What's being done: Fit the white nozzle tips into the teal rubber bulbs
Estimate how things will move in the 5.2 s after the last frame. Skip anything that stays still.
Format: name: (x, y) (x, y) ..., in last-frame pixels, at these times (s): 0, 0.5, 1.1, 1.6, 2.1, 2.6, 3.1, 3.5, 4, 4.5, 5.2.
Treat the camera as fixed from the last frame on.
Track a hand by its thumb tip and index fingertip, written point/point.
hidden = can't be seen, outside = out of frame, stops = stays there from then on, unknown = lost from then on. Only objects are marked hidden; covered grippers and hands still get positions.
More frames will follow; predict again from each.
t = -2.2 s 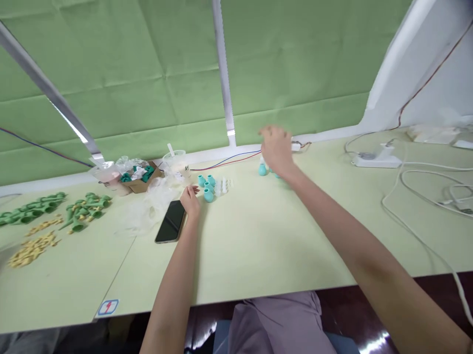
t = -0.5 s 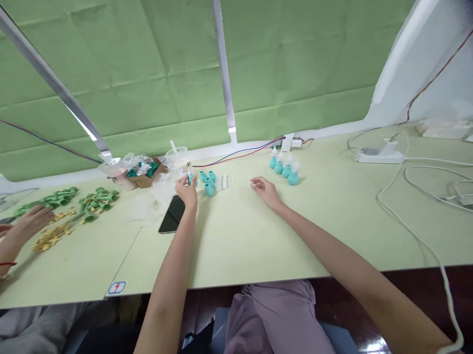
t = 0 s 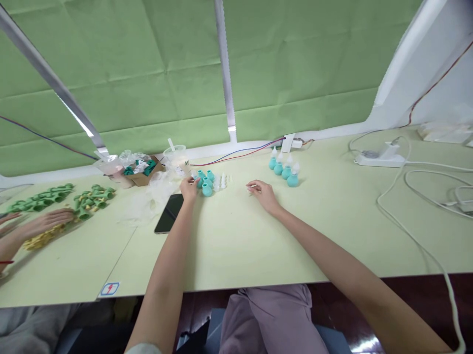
white nozzle tip: (250, 189) (247, 190) (241, 196) stops
left hand: (198, 178)/(196, 178) (190, 174)/(186, 169) (242, 199)/(242, 198) (241, 196)/(239, 198) (240, 199)/(237, 201) (239, 198)/(236, 202) (237, 197)/(237, 199) (235, 196)/(236, 197) (236, 196)/(234, 198) (237, 196)/(235, 197) (240, 199)/(237, 200)
right hand: (249, 188)/(247, 187) (246, 191)/(247, 190) (241, 196)/(243, 194) (241, 193)/(239, 192) (241, 195)/(242, 195) (242, 193)/(241, 194) (242, 193)/(241, 192) (239, 191)/(241, 192) (241, 193)/(241, 192) stops

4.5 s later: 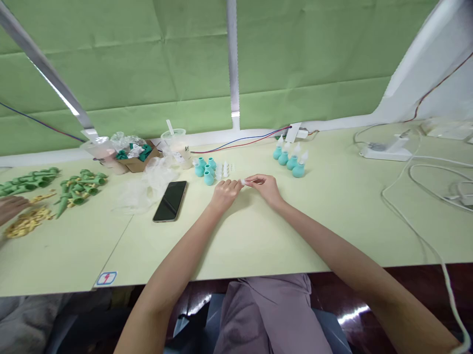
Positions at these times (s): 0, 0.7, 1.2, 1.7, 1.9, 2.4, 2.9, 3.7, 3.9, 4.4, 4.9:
white nozzle tip: (243, 182) (246, 185) (247, 183) (243, 181) (234, 172) (217, 171) (218, 174) stops
left hand: (241, 185)/(239, 187) (244, 188)/(240, 189) (246, 187)/(245, 186) (243, 184)/(241, 183) (231, 174)/(232, 173) (213, 170)/(218, 168) (215, 171)/(218, 171) (216, 171)/(218, 171) (217, 170)/(219, 171) (200, 167)/(199, 163) (197, 171)/(192, 165)
right hand: (245, 182)/(246, 181) (248, 184)/(248, 183) (248, 184)/(251, 182) (250, 178)/(248, 176) (253, 174)/(252, 174) (232, 169)/(229, 167) (230, 170)/(229, 174) (220, 176)/(217, 169) (218, 175)/(217, 171) (229, 172)/(229, 173) (226, 173)/(226, 173)

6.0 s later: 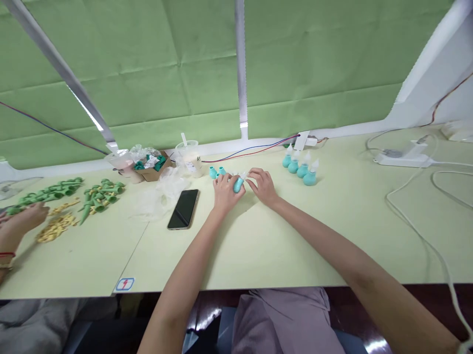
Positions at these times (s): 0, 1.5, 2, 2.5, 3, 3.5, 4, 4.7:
teal rubber bulb: (238, 184) (247, 196) (248, 196) (248, 194) (237, 183) (226, 180) (229, 181) (248, 193)
left hand: (241, 185)/(240, 178) (250, 198)/(248, 196) (250, 199)/(247, 197) (251, 196)/(248, 194) (240, 183)/(238, 179) (229, 178)/(227, 176) (232, 180)/(230, 177) (251, 195)/(250, 189)
right hand: (248, 179)/(246, 176) (257, 184)/(257, 185) (255, 189)/(255, 190) (255, 184)/(256, 186) (260, 178)/(261, 180) (246, 180)/(243, 179) (245, 177)/(243, 177) (254, 194)/(249, 188)

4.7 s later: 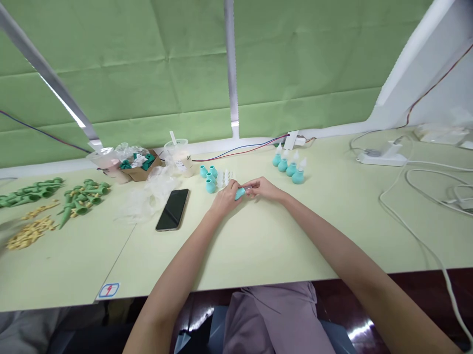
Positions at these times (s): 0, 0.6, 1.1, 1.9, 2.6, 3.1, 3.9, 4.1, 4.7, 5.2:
teal rubber bulb: (239, 193) (239, 187) (209, 174) (200, 177) stops
teal rubber bulb: (276, 160) (276, 160) (276, 160) (276, 160) (276, 160) (276, 160) (242, 175) (235, 187) (234, 189) (190, 176)
white nozzle tip: (279, 149) (279, 149) (279, 149) (279, 149) (279, 149) (279, 149) (250, 166) (245, 181) (245, 184) (255, 181)
left hand: (242, 195)/(241, 189) (241, 189)/(238, 190) (214, 171)/(210, 169) (201, 180)/(196, 175) (192, 179)/(194, 175) (193, 179)/(196, 175) (219, 178)/(218, 170) (240, 189)/(240, 181) (241, 189)/(238, 189) (186, 169)/(184, 170)
right hand: (245, 193)/(240, 188) (243, 188)/(241, 186) (258, 177)/(261, 172) (247, 188)/(245, 184) (222, 190)/(220, 185) (248, 161)/(246, 153) (251, 165)/(246, 165) (246, 180)/(243, 179) (248, 182)/(247, 181) (255, 179)/(253, 178)

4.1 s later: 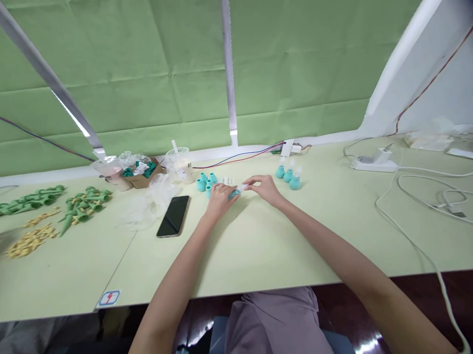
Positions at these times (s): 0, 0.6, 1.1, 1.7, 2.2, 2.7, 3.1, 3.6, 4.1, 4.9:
teal rubber bulb: (234, 194) (234, 196) (191, 183) (199, 192) stops
white nozzle tip: (243, 188) (243, 190) (253, 187) (247, 194) (244, 194) (243, 195) (241, 194) (242, 195) (241, 194) (231, 191)
left hand: (239, 196)/(239, 188) (240, 195)/(237, 195) (187, 177)/(185, 177) (198, 186)/(195, 186) (211, 182)/(202, 172) (242, 198)/(240, 201) (241, 197)/(240, 201) (243, 198)/(241, 201) (242, 197)/(240, 200) (231, 194)/(233, 193)
right hand: (244, 187)/(242, 186) (246, 188)/(246, 188) (254, 186)/(252, 185) (247, 193)/(248, 191) (245, 195)/(247, 192) (244, 196)/(245, 194) (244, 195)/(241, 194) (245, 194)/(244, 195) (244, 194)/(245, 194) (248, 190)/(247, 188)

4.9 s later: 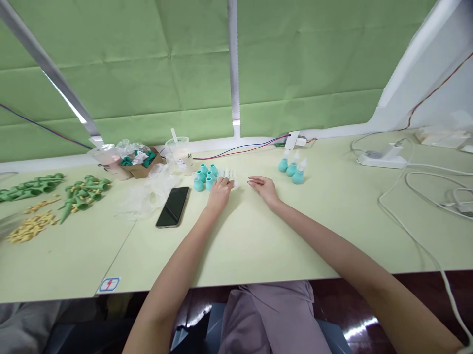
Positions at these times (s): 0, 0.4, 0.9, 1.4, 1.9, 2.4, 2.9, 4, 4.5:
teal rubber bulb: (198, 185) (198, 185) (198, 185) (198, 185) (198, 185) (194, 180) (237, 190) stops
white nozzle tip: (232, 183) (224, 180) (223, 182) (222, 185) (221, 189) (221, 189) hidden hidden hidden
left hand: (231, 186)/(234, 185) (223, 180)/(224, 179) (223, 180)/(224, 180) (232, 183)/(232, 185) (189, 180)/(177, 172) (196, 178)/(193, 177) (240, 190)/(240, 183) (242, 194)/(243, 190) (243, 192)/(242, 185)
right hand: (249, 183)/(248, 180) (236, 180)/(235, 180) (234, 179)/(231, 175) (233, 189)/(231, 180) (229, 190)/(229, 189) (240, 182)/(236, 179) (249, 186)/(246, 185) (248, 188)/(247, 190) (250, 181)/(251, 185)

